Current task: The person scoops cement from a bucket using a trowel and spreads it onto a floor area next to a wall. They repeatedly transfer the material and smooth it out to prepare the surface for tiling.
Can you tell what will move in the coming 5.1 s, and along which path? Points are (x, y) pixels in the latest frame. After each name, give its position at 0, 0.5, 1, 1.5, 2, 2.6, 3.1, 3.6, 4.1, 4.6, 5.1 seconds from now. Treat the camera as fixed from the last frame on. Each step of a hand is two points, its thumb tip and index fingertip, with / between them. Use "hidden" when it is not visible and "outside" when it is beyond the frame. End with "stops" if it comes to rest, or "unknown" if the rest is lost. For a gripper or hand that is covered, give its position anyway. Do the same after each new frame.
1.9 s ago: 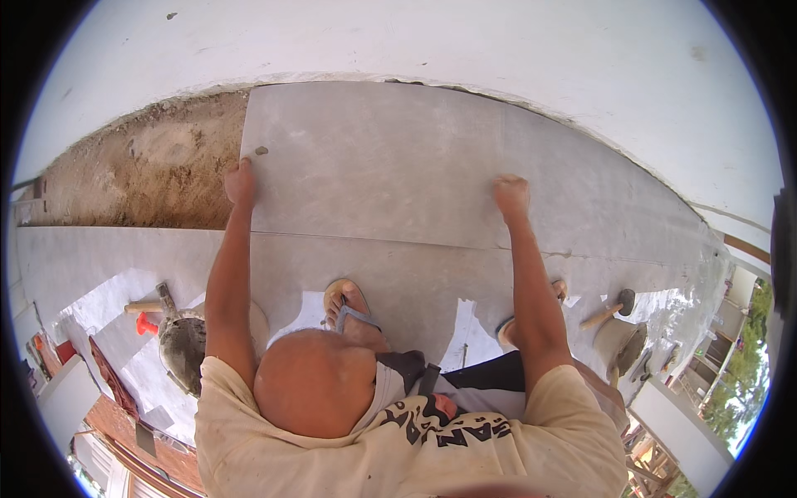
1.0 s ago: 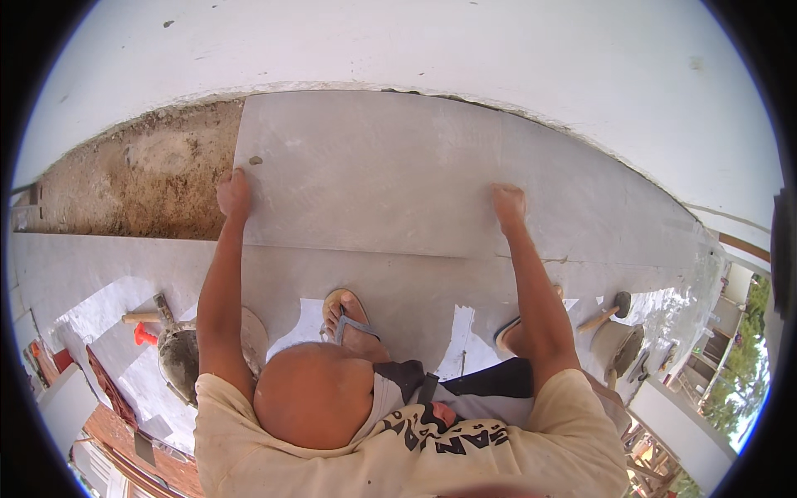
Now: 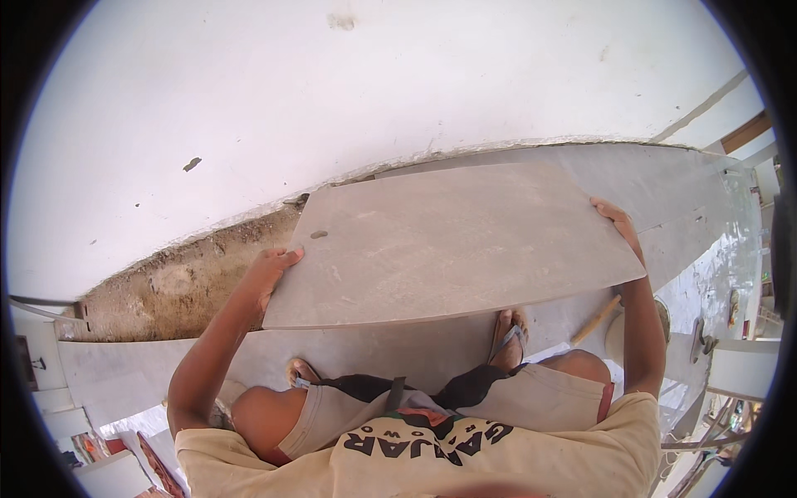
large grey floor tile: (448, 244) (495, 204) (497, 187) (495, 189) (490, 156) (499, 139) (496, 132) stops
trowel with wooden handle: (642, 375) (642, 375) (642, 375) (642, 375) (642, 375) (642, 375) (642, 375) (650, 355) (646, 388) (665, 305) (669, 302)
left hand: (301, 253)/(307, 261) (373, 197)/(371, 212) (379, 188)/(382, 198) (382, 186)/(388, 197) (368, 148)/(384, 170) (362, 135)/(380, 151) (341, 138)/(362, 152) (368, 162)/(384, 180) (436, 210)/(433, 218) (460, 237)/(449, 251) (440, 397)/(432, 395)
right hand: (600, 207)/(590, 200) (633, 187)/(633, 190) (622, 171)/(626, 173) (617, 167)/(620, 168) (618, 145)/(611, 149) (595, 144)/(598, 146) (603, 150)/(607, 149) (643, 357)/(649, 361) (647, 388)/(652, 389) (656, 307)/(657, 321) (657, 302)/(660, 311)

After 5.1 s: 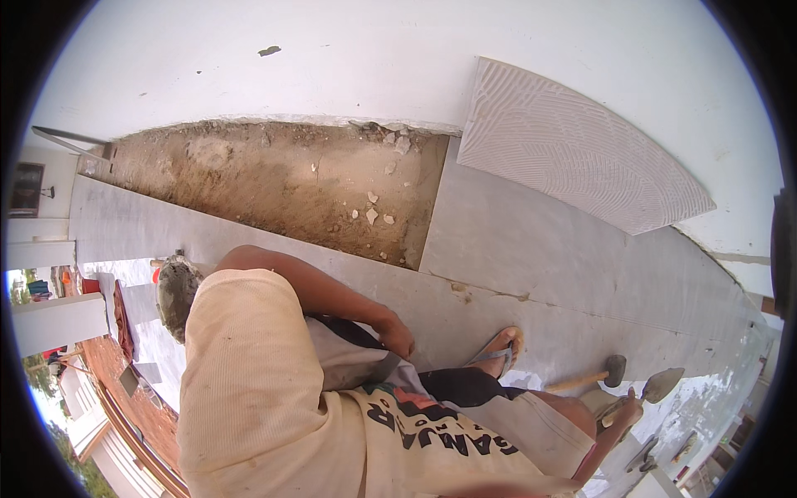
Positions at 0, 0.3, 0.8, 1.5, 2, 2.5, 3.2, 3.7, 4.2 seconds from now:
small cement bucket with wire handle: (601, 411) (604, 413) (594, 404) (248, 171) (263, 145) (332, 168) (329, 156) (330, 171) (319, 163)
trowel with wooden handle: (640, 398) (643, 402) (634, 426) (80, 177) (132, 158) (322, 172) (324, 178) (334, 190) (327, 181)
left hand: (405, 366)/(398, 360) (371, 372)/(362, 377) (350, 336)/(351, 338) (345, 183)/(384, 187) (250, 123)/(280, 122) (300, 141)/(303, 147) (298, 134)/(302, 120) (297, 141)/(306, 130) (281, 137)/(293, 128)
right hand: (631, 392)/(628, 400) (637, 400)/(634, 406) (640, 418)/(634, 419) (207, 159)/(247, 130) (282, 158)/(297, 151) (379, 188)/(390, 181) (376, 189)/(386, 181) (373, 196)/(383, 197) (366, 189)/(375, 186)

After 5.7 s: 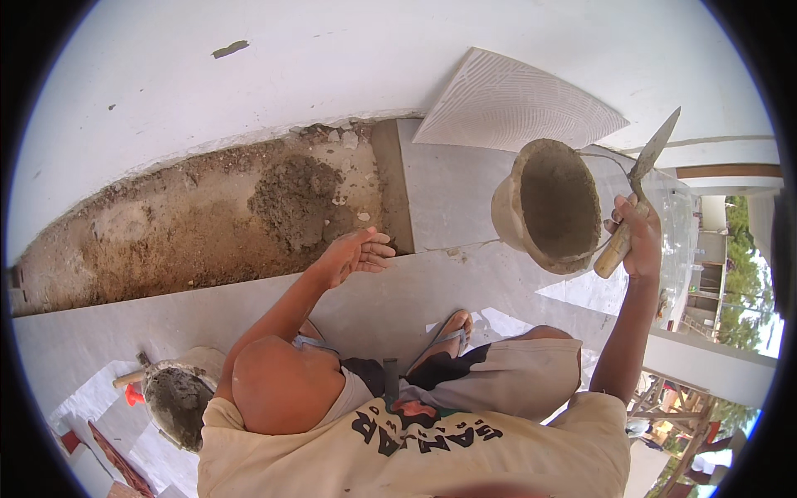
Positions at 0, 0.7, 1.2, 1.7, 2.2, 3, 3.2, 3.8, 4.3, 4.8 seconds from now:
small cement bucket with wire handle: (548, 207) (526, 252) (339, 179) (226, 227) (224, 229) (213, 231) stops
trowel with wooden handle: (636, 187) (584, 212) (401, 120) (302, 184) (292, 222) (224, 222) (223, 250) (232, 239) (228, 251) (238, 226)
left hand: (372, 226)/(387, 240) (419, 259)/(407, 239) (342, 232)/(302, 183) (193, 211)/(187, 209) (192, 219)/(189, 220) (172, 217)/(171, 210) (171, 222)/(170, 213) (172, 215)/(173, 209) (175, 217)/(175, 210) (179, 215)/(180, 208)
right hand: (619, 198)/(623, 202) (568, 226)/(568, 228) (369, 155)/(381, 154) (325, 214)/(330, 190) (305, 247)/(308, 232) (241, 247)/(236, 234) (254, 262)/(237, 247) (262, 244)/(246, 231) (255, 250)/(247, 241) (263, 240)/(253, 222)

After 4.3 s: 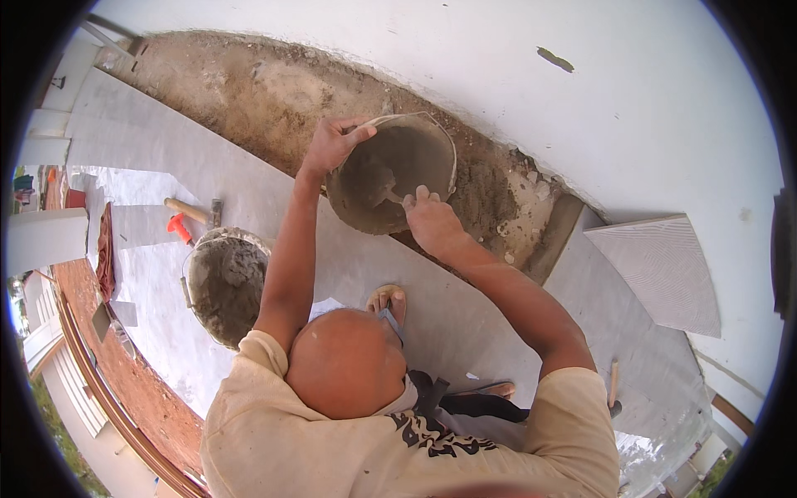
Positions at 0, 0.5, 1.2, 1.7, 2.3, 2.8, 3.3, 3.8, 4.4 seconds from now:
small cement bucket with wire handle: (391, 173) (392, 171) (394, 177) (396, 175) (399, 178) (397, 177) (402, 177) stops
trowel with wooden handle: (391, 194) (414, 181) (416, 196) (417, 167) (414, 196) (426, 168) (420, 192) (430, 169) (428, 193)
left hand: (373, 129)/(374, 122) (379, 131)/(380, 124) (387, 134)/(386, 126) (389, 135)/(389, 126) (398, 135)/(397, 125) (392, 132)/(392, 125) (401, 134)/(399, 126) (406, 136)/(404, 128) (409, 134)/(405, 127)
right hand: (417, 214)/(414, 201) (428, 211)/(429, 188) (423, 213)/(428, 196) (422, 204)/(427, 182) (425, 218)/(430, 194) (431, 198)/(436, 178) (429, 212)/(434, 194) (431, 207)/(438, 185) (431, 214)/(439, 196)

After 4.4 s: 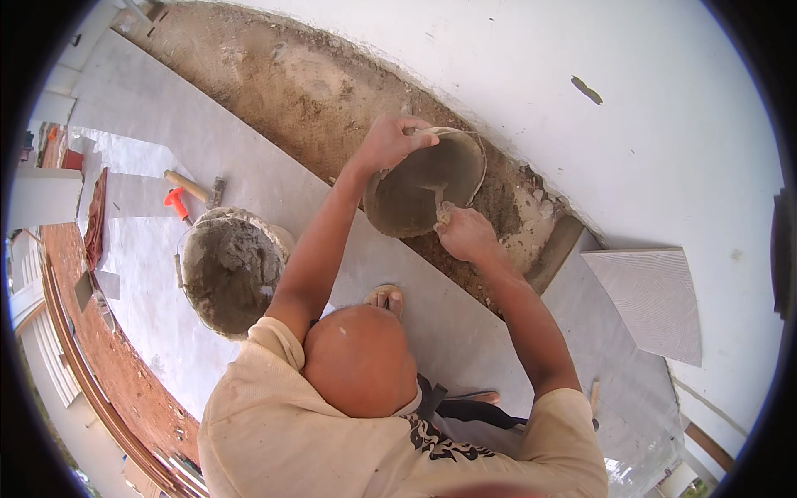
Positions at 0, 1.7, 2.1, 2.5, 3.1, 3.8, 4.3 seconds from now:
small cement bucket with wire handle: (425, 182) (432, 185) (426, 184) (431, 178) (443, 165) (435, 167) (425, 162)
trowel with wooden handle: (440, 199) (432, 216) (442, 210) (450, 209) (444, 215) (508, 223) (512, 242)
left hand: (433, 139)/(429, 132) (445, 145)/(441, 139) (446, 147)/(440, 139) (453, 170)/(445, 159) (446, 175)/(452, 160) (409, 129)/(408, 118) (421, 142)/(418, 127)
right hand: (441, 221)/(450, 204) (429, 236)/(440, 226) (443, 227)/(453, 213) (449, 212)/(454, 216) (457, 211)/(437, 221) (515, 259)/(499, 246) (515, 264)/(530, 241)

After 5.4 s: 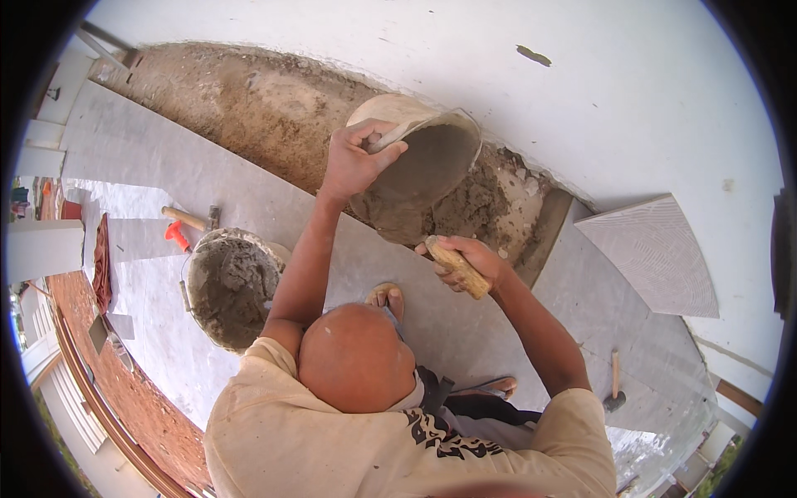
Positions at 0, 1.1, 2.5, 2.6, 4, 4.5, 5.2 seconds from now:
small cement bucket with wire handle: (413, 152) (389, 157) (408, 160) (392, 151) (618, 385) (607, 407) (607, 407)
trowel with wooden handle: (425, 242) (515, 234) (461, 205) (507, 216) (677, 340) (656, 328) (481, 239)
left hand: (401, 146)/(396, 133) (343, 132)/(341, 125) (373, 134)/(371, 124) (366, 128)/(362, 119) (619, 357)/(619, 350) (519, 393)/(523, 364) outside
right hand: (442, 239)/(420, 253) (516, 248)/(527, 225) (473, 234)/(469, 224) (514, 245)/(515, 223) (658, 360)/(661, 346) (636, 345)/(638, 333) (482, 261)/(489, 254)

